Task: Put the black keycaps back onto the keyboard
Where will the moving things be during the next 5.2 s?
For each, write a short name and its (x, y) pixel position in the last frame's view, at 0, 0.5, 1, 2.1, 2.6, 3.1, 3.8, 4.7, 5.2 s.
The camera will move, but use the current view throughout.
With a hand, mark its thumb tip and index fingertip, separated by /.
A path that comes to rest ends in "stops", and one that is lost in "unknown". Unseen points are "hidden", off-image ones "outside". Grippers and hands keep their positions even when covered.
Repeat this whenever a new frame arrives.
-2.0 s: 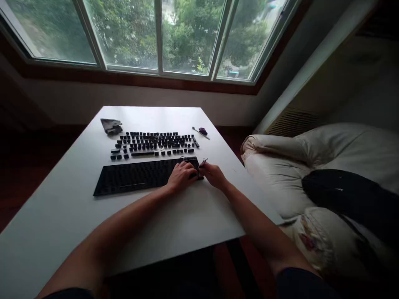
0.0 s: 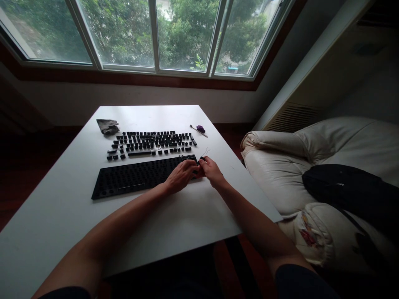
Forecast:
gray cleaning cloth: (108, 126) (108, 126) (108, 126) (108, 126) (108, 126) (108, 126) (108, 126) (95, 131) (94, 145)
wire keycap puller: (203, 159) (202, 160) (202, 159) (197, 144) (196, 144) (206, 141) (211, 149) stops
left hand: (195, 174)/(200, 171) (195, 175)/(199, 173) (188, 167)/(190, 160) (174, 165)/(175, 164) (116, 160)/(117, 159) (104, 168)/(103, 165) (100, 166)/(104, 163) (98, 169)/(105, 165) (94, 179)/(100, 167)
right hand: (199, 159)/(199, 163) (198, 161)/(200, 165) (199, 163)/(198, 162) (196, 149)/(197, 150) (195, 148)/(197, 148) (205, 143)/(207, 144) (131, 132)/(132, 130) (97, 136)/(94, 130) (96, 141)/(91, 137)

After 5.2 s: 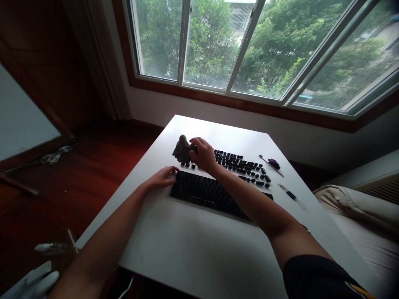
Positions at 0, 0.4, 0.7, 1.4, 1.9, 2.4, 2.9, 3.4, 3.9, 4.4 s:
gray cleaning cloth: (182, 150) (179, 171) (186, 175) (184, 172) (200, 177) (187, 177) (242, 198) (231, 193) (252, 193) (255, 204)
black keyboard: (218, 196) (218, 196) (227, 204) (226, 204) (225, 204) (226, 203) (222, 203) stops
left hand: (176, 181)/(180, 171) (177, 197)/(183, 172) (178, 199)/(184, 174) (179, 200)/(183, 168) (181, 201)/(186, 171) (182, 201)/(186, 171) stops
right hand: (192, 151)/(188, 146) (183, 179)/(178, 171) (192, 182)/(185, 179) (188, 179)/(184, 175) (201, 186)/(198, 186) (194, 183)/(189, 180) (249, 202)/(242, 197) (242, 202)/(234, 194) (257, 202)/(252, 194) (269, 212)/(257, 203)

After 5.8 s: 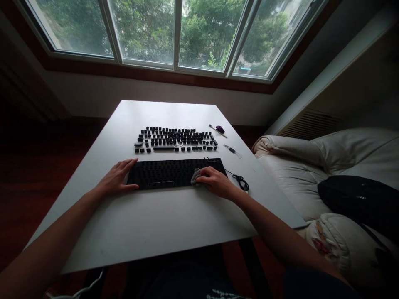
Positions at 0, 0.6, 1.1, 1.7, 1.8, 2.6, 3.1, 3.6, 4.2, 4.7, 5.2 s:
gray cleaning cloth: (196, 176) (178, 175) (177, 168) (141, 175) (152, 175) (133, 165) (189, 162) (219, 157) (223, 164) (231, 145) (229, 141)
right hand: (205, 182)/(196, 181) (187, 182)/(177, 183) (187, 169)/(176, 166) (150, 180)/(145, 184) (164, 176)/(159, 184) (140, 168)/(131, 167) (198, 164)/(190, 165) (228, 160)/(218, 154) (231, 167)/(221, 167) (236, 144)/(230, 141) (230, 139)/(229, 135)

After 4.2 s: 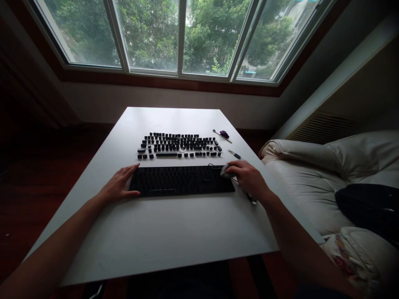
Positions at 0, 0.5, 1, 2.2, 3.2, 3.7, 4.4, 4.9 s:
gray cleaning cloth: (227, 172) (234, 152) (233, 147) (238, 148) stops
black keycap: (219, 154) (219, 154) (219, 154) (224, 156) (230, 176) stops
right hand: (236, 175)/(225, 175) (240, 151)/(234, 148) (234, 145)/(233, 141) (225, 158)/(222, 156) (235, 181)/(228, 178) stops

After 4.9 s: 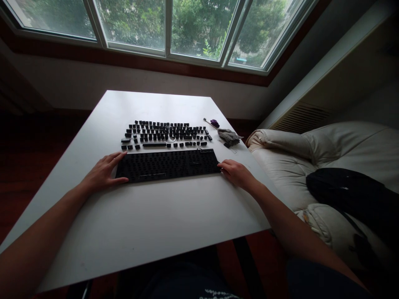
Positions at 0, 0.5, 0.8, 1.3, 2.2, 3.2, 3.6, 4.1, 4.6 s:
right hand: (223, 170)/(217, 168) (224, 170)/(218, 167) (224, 170)/(218, 167) (224, 170)/(218, 167) (230, 171)/(229, 167) (222, 171)/(221, 167) (224, 169)/(222, 165) (224, 169)/(222, 165) (227, 167)/(226, 165)

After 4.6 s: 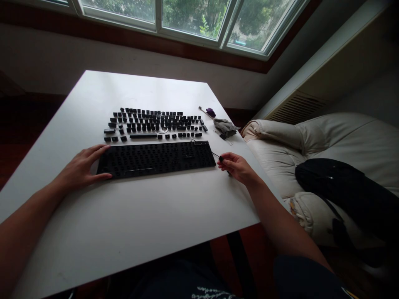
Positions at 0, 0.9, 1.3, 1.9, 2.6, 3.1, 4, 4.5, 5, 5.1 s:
black keycap: (221, 159) (217, 162) (215, 163) (213, 163) (215, 162) (214, 161) (212, 160) (212, 160) stops
right hand: (223, 161)/(221, 158) (218, 164)/(216, 160) (218, 165)/(214, 162) (215, 165)/(212, 161) (217, 164)/(214, 160) (217, 164)/(213, 160) (215, 163)/(213, 159) stops

